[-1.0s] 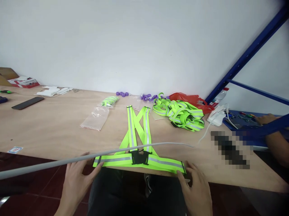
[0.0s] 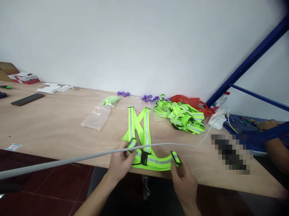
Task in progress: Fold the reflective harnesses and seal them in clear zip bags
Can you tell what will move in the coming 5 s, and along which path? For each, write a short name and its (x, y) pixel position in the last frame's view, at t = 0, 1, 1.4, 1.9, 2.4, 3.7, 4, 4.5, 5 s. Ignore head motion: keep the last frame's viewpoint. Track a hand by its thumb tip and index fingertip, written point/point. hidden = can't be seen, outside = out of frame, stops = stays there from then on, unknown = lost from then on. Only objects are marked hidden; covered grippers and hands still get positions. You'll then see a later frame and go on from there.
left hand: (131, 150)/(129, 154) (145, 159)/(149, 158) (136, 160)/(145, 156) (137, 167)/(142, 162) (137, 168)/(146, 161) (144, 191)/(143, 172) (147, 195)/(145, 173) (121, 164)/(129, 161) (137, 172)/(143, 166)
right hand: (173, 161)/(177, 153) (118, 187)/(120, 170) (121, 187)/(122, 171) (147, 174)/(140, 161) (166, 174)/(160, 164) (118, 165)/(123, 153) (118, 166)/(121, 151) (126, 165)/(126, 161) (149, 174)/(136, 170)

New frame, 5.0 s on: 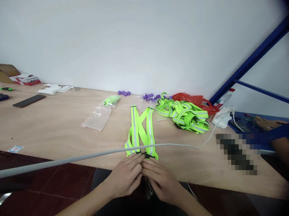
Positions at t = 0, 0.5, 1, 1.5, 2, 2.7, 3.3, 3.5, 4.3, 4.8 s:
left hand: (139, 173)/(145, 167) (141, 180)/(146, 172) (144, 177)/(152, 166) (146, 173)/(151, 166) (146, 171)/(152, 166) (146, 171)/(151, 165) (145, 169)/(152, 164) (146, 168)/(152, 164) (147, 169)/(151, 164) (150, 173)/(151, 164)
right hand: (151, 176)/(138, 171) (130, 160)/(124, 161) (129, 150)/(123, 144) (149, 108)/(147, 105) (151, 112)/(151, 109) (153, 105)/(152, 105) (150, 107)/(148, 104) (150, 108)/(151, 105) (146, 119)/(143, 117) (144, 112)/(144, 113)

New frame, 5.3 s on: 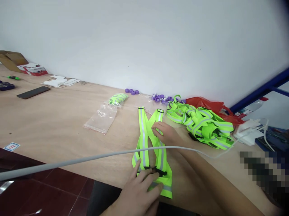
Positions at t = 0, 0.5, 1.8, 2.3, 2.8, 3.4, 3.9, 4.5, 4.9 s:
left hand: (160, 197)/(164, 186) (159, 203)/(165, 189) (158, 203)/(166, 190) (157, 204)/(166, 191) (156, 203)/(166, 191) (156, 203)/(165, 190) (157, 205)/(166, 192) (153, 198)/(161, 181) (155, 194)/(157, 182)
right hand: (154, 129)/(151, 130) (145, 137)/(136, 137) (137, 133)/(146, 132) (146, 135)/(145, 136) (142, 133)/(140, 137) (143, 133)/(141, 136) (143, 131)/(140, 132) (138, 151)/(132, 150) (139, 152)/(135, 150)

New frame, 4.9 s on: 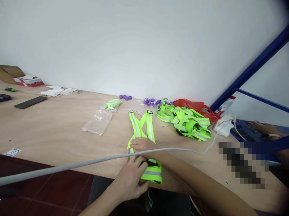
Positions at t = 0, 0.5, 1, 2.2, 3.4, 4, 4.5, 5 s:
left hand: (147, 181)/(149, 170) (148, 181)/(148, 172) (149, 182)/(157, 163) (147, 173)/(153, 164) (154, 188)/(160, 165) (155, 183)/(161, 167) (153, 174)/(161, 169) (154, 174)/(160, 169)
right hand: (133, 149)/(130, 148) (137, 141)/(130, 135) (135, 132)/(129, 128) (154, 178)/(157, 156) unknown

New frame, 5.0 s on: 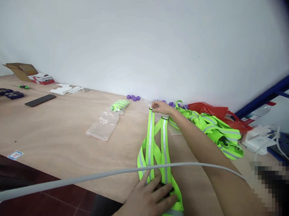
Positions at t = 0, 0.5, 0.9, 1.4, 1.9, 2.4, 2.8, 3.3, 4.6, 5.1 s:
neon yellow reflective harness: (158, 162) (158, 163) (157, 166) (157, 169) (157, 173) (159, 174) (161, 175) (161, 175) (158, 165) (159, 169)
left hand: (168, 203)/(175, 197) (168, 211)/(176, 197) outside/(176, 191) outside/(166, 197) (128, 205)/(160, 202) (135, 204)/(162, 205) (152, 206)/(161, 201) (154, 210)/(160, 201) (154, 173)/(155, 174) (151, 168)/(154, 162)
right hand: (153, 111)/(152, 109) (148, 116)/(148, 112) (169, 177)/(165, 160) outside/(162, 198) outside/(164, 207) outside/(168, 211) outside/(172, 211) outside/(169, 205) (156, 191)/(154, 170) (150, 210)/(152, 177)

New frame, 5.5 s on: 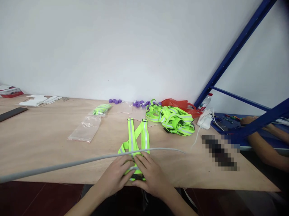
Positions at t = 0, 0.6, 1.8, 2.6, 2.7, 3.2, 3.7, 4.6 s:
neon yellow reflective harness: (137, 154) (138, 156) (141, 152) (141, 151) (141, 151) (142, 152) (142, 160) (144, 158)
left hand: (133, 169)/(136, 167) (129, 188)/(135, 173) (136, 155)/(135, 157) (138, 152)/(136, 154) (138, 150)/(137, 151) (139, 150)/(138, 153) (135, 186)/(141, 163) (137, 171)/(142, 160)
right hand: (132, 184)/(133, 159) (147, 189)/(142, 164) (147, 160)/(145, 157) (151, 153)/(149, 150) (150, 152)/(148, 150) (143, 170)/(143, 152) (146, 182)/(145, 160) (152, 175)/(148, 159)

